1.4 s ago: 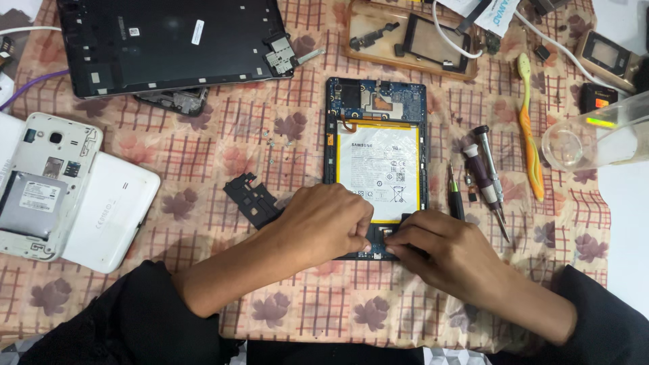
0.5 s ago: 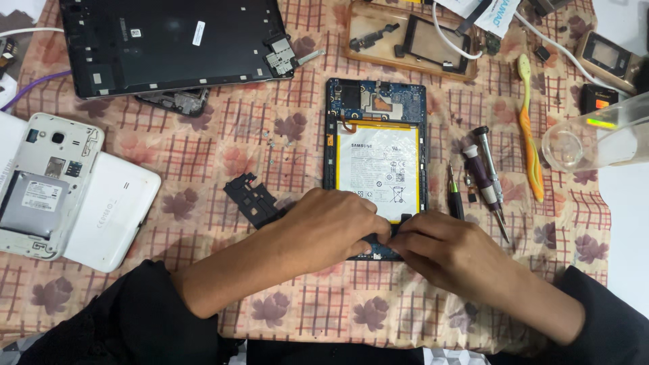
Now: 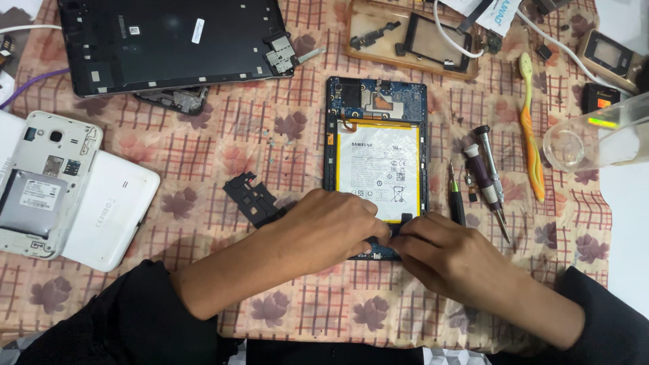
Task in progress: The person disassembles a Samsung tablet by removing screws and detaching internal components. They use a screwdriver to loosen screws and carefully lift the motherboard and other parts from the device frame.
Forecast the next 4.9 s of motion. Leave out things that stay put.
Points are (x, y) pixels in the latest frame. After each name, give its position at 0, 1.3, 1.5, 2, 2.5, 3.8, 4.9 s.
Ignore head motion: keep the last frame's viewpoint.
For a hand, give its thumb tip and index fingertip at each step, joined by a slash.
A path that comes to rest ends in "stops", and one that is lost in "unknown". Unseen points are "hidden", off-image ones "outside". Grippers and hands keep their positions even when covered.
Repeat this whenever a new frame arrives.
black plastic speaker cover: (257, 202) (257, 202) (257, 202) (257, 202) (257, 202) (257, 202) (284, 235)
left hand: (361, 250)/(376, 243) (362, 248)/(360, 238) (362, 248)/(360, 238) (357, 248)/(357, 239) (360, 245)/(374, 245) (357, 251)/(352, 235) (264, 196)/(270, 184)
right hand: (406, 260)/(401, 248) (416, 265)/(400, 245) (413, 260)/(399, 247) (402, 281)/(402, 264) (414, 271)/(401, 259) (420, 258)/(401, 239) (433, 243)/(418, 236)

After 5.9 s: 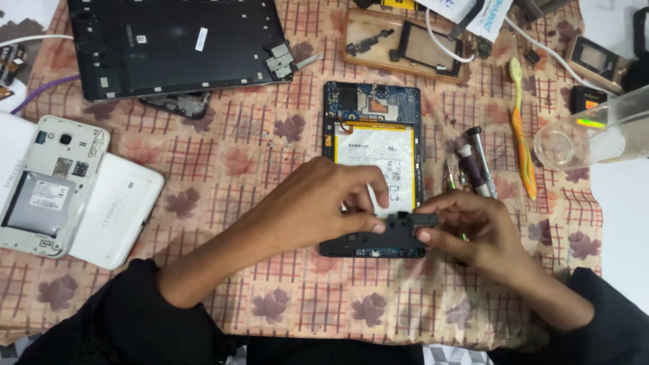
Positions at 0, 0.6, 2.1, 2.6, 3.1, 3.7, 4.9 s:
black plastic speaker cover: (390, 228) (383, 238) (382, 236) (373, 242) stops
green and black screwdriver: (452, 187) (452, 187) (452, 187) (452, 187) (464, 222) (471, 230) (480, 224)
left hand: (376, 227)/(375, 209) (388, 236)/(390, 227) (365, 232)/(363, 232) (340, 179)/(340, 181) (256, 135)/(260, 140) (256, 132)/(270, 134) (259, 129)/(261, 135)
right hand: (426, 235)/(420, 212) (440, 238)/(434, 202) (469, 197)/(463, 182) (478, 186)/(472, 178) (487, 271)/(454, 239) (496, 231)/(485, 225) (481, 213)/(493, 195)

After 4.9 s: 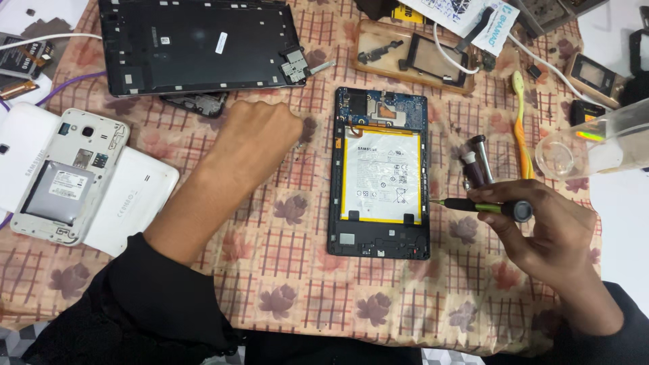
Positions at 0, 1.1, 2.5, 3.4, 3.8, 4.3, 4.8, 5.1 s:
green and black screwdriver: (482, 207) (478, 195) (509, 247) (462, 245) (448, 245) (443, 250) (429, 248) (417, 239)
left hand: (272, 128)/(274, 134) (282, 141)/(291, 143) (400, 231)/(424, 209) (380, 195)/(387, 182) (366, 232)/(361, 220) stops
right hand: (482, 212)/(494, 194) (467, 204)/(478, 182) (492, 254)/(528, 223) (510, 249)/(448, 247) (502, 244)/(436, 245) (482, 256)/(434, 254) (427, 265)/(451, 244) (417, 266)/(435, 228)

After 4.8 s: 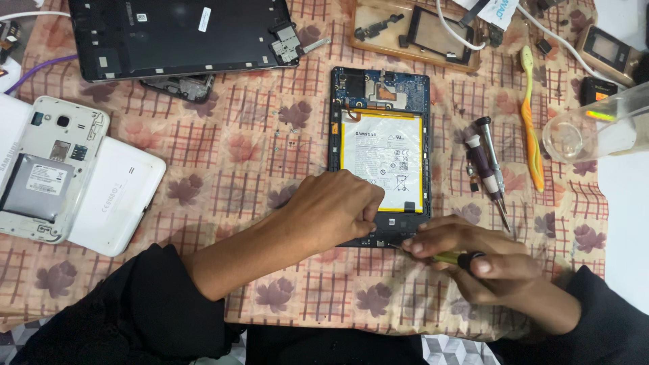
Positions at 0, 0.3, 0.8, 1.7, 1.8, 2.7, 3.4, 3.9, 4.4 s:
green and black screwdriver: (441, 255) (429, 248) (434, 252) (417, 244) (429, 243) (423, 254) (428, 256) (432, 252) (424, 239)
left hand: (368, 230)/(362, 221) (368, 228)/(362, 218) (367, 229)/(361, 220) (369, 232)/(364, 219) (362, 249)/(358, 226) (351, 251)/(360, 223) (255, 127)/(266, 120) (261, 118)/(266, 115) (265, 115)/(259, 107)
right hand: (435, 268)/(467, 254) (425, 270)/(451, 238) (412, 285)/(459, 246) (418, 264)/(432, 235) (410, 271)/(438, 228) (432, 258)/(444, 254) (431, 272)/(457, 259) (420, 286)/(462, 240) (424, 269)/(453, 236)

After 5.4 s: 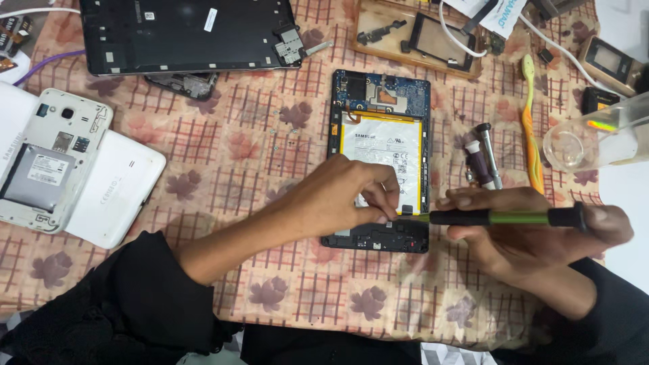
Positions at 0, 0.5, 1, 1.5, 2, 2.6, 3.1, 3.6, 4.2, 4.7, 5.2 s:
green and black screwdriver: (492, 217) (493, 225) (493, 235) (466, 224) (434, 210) (422, 208) (404, 201) (408, 205) (400, 193) (397, 197) (490, 195)
left hand: (381, 218)/(390, 205) (390, 217)/(393, 198) (390, 212)/(391, 196) (371, 197)/(373, 180) (355, 220)/(345, 199) (356, 221)/(347, 201) (334, 167)/(324, 156) (260, 121)/(271, 122) (265, 112)/(275, 112) (344, 167)/(343, 164) (378, 192)/(381, 169)
right hand: (488, 247)/(488, 213) (545, 247)/(525, 242) (475, 256)/(475, 225) (510, 237)/(434, 220) (417, 222)/(467, 199) (406, 218)/(460, 198) (404, 220)/(437, 200) (391, 220)/(418, 185) (398, 209)/(422, 180) (393, 211)/(421, 178) (460, 191)/(585, 188)

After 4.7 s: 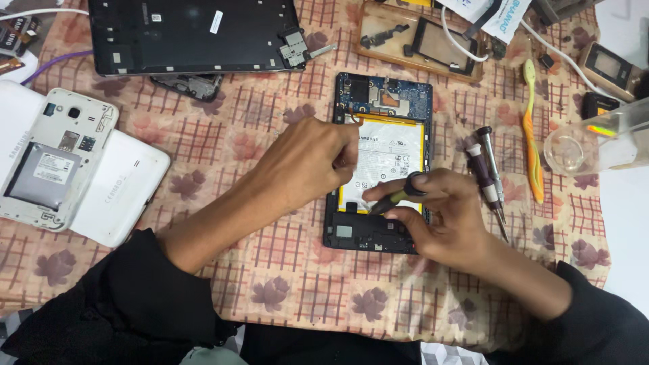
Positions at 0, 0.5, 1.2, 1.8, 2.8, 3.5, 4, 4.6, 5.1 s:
green and black screwdriver: (396, 198) (486, 195) (501, 213) (506, 214) (389, 236) (381, 226) (455, 220) (481, 214) (415, 229)
left hand: (344, 168)/(343, 166) (377, 193)/(380, 171) (391, 201)/(397, 172) (394, 211)/(400, 177) (343, 219)/(365, 164) (347, 217)/(362, 170) (347, 227)/(358, 210) (370, 224)/(377, 216) (367, 174)/(369, 169)
right hand: (392, 212)/(419, 178) (457, 192)/(576, 187) (471, 219)/(488, 196) (469, 218)/(480, 204) (386, 258)/(413, 222) (374, 243)/(416, 208) (442, 247)/(427, 222) (448, 220)/(492, 186) (418, 246)/(449, 207)

